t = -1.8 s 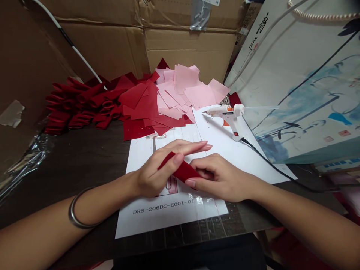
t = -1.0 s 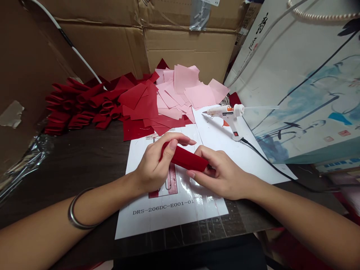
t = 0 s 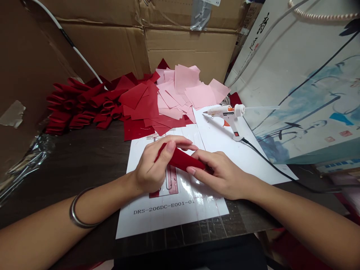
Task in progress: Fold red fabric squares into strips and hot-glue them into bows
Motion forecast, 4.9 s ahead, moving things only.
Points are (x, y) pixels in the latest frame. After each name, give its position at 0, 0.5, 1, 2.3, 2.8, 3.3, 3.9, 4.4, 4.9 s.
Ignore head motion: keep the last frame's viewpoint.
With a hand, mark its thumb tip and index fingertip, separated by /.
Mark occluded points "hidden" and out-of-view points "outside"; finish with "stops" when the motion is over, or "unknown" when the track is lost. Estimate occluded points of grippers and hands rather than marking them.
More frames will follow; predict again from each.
folded red fabric strip: (182, 159) (184, 160) (183, 160) (182, 143) (109, 74) hidden hidden hidden hidden
red fabric square: hidden hidden hidden hidden hidden hidden hidden (135, 92) (209, 133)
left hand: (175, 141)/(193, 144) (180, 145)/(195, 138) (172, 142)/(190, 135) (174, 132)/(176, 145) (105, 63)/(102, 61) (90, 53)/(73, 35) (148, 103)/(143, 88) (132, 99)/(132, 88) (214, 137)/(214, 138)
right hand: (188, 171)/(194, 173) (189, 169)/(201, 175) (188, 170)/(201, 176) (196, 153)/(202, 163) (194, 155)/(198, 162) (195, 156)/(198, 162) (194, 157)/(196, 163) (195, 156)/(197, 161) (217, 125)/(209, 138)

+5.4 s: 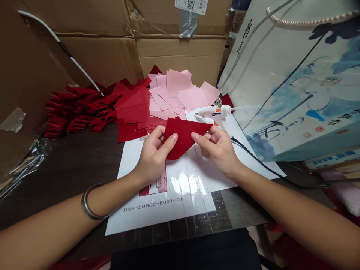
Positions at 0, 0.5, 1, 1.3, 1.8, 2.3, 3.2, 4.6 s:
red fabric square: (184, 136) (183, 125) (180, 128) (184, 132) (194, 123) (183, 139) (179, 140) (176, 144)
white hot glue gun: (216, 114) (216, 114) (216, 114) (216, 114) (216, 114) (216, 114) (217, 113) (212, 134)
left hand: (179, 136)/(175, 140) (148, 118)/(165, 126) (176, 136)/(171, 136) (173, 133)/(170, 126) (172, 132)/(168, 120) (175, 138)/(172, 140) (172, 139)/(173, 131) (177, 144)/(174, 129)
right hand: (192, 134)/(195, 133) (223, 117)/(195, 133) (194, 135)/(195, 120) (194, 135)/(196, 122) (191, 139)/(191, 133) (194, 131)/(201, 137) (213, 120)/(223, 124) (207, 139)/(215, 143)

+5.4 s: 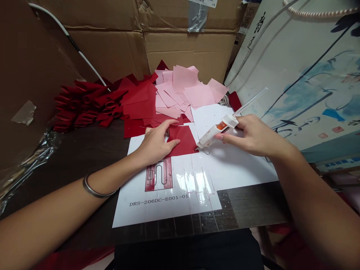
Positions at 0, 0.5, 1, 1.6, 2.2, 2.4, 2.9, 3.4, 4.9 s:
white hot glue gun: (220, 130) (219, 129) (219, 129) (219, 129) (219, 127) (219, 125) (219, 131) (222, 124) (218, 114)
right hand: (215, 136)/(220, 138) (214, 136)/(218, 137) (213, 136)/(221, 138) (217, 137)/(217, 139) (214, 140)/(213, 136) (213, 138)/(215, 134) (219, 142)/(217, 139) (219, 136)/(220, 133) (225, 129)/(229, 126)

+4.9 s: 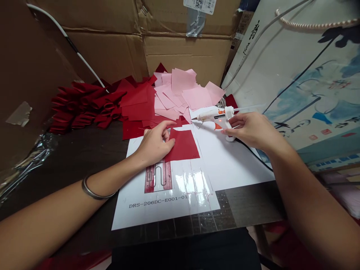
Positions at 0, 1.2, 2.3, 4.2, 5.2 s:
left hand: (173, 140)/(176, 126) (181, 141)/(184, 136) (183, 152)/(191, 144) (186, 148)/(188, 134) (187, 153)/(187, 139)
right hand: (222, 131)/(226, 127) (185, 170)/(186, 157) (192, 165)/(191, 150) (199, 153)/(215, 162) (213, 126)/(216, 135)

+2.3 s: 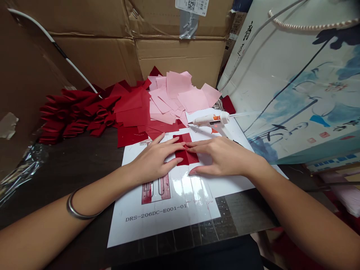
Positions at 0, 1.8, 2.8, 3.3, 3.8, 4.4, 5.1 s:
white hot glue gun: (213, 121) (213, 121) (211, 123) (209, 122) (212, 126) (219, 136) (218, 136)
left hand: (181, 159)/(188, 149) (183, 154)/(186, 138) (185, 160)/(184, 144) stops
right hand: (191, 173)/(189, 156) (197, 162)/(215, 169) (210, 131)/(214, 139) (208, 132)/(216, 138) (212, 134)/(219, 142) (219, 145)/(230, 152) (217, 143)/(238, 149)

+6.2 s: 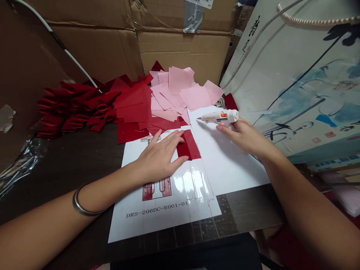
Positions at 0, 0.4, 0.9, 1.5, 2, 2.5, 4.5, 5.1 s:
red fabric square: (188, 146) (189, 145) (189, 144) (184, 145) (182, 145) (182, 145) (182, 147) (182, 149)
left hand: (188, 157)/(186, 141) (187, 157)/(186, 141) (187, 157)/(184, 147) (180, 153)/(183, 144) (178, 151)/(177, 141) (177, 150)/(176, 141) (178, 151)/(183, 139) (176, 143)/(172, 139)
right hand: (219, 125)/(213, 120) (226, 129)/(236, 138) (196, 132)/(212, 148) (190, 149)/(181, 140) (186, 151)/(177, 140) (184, 153)/(177, 141) unknown

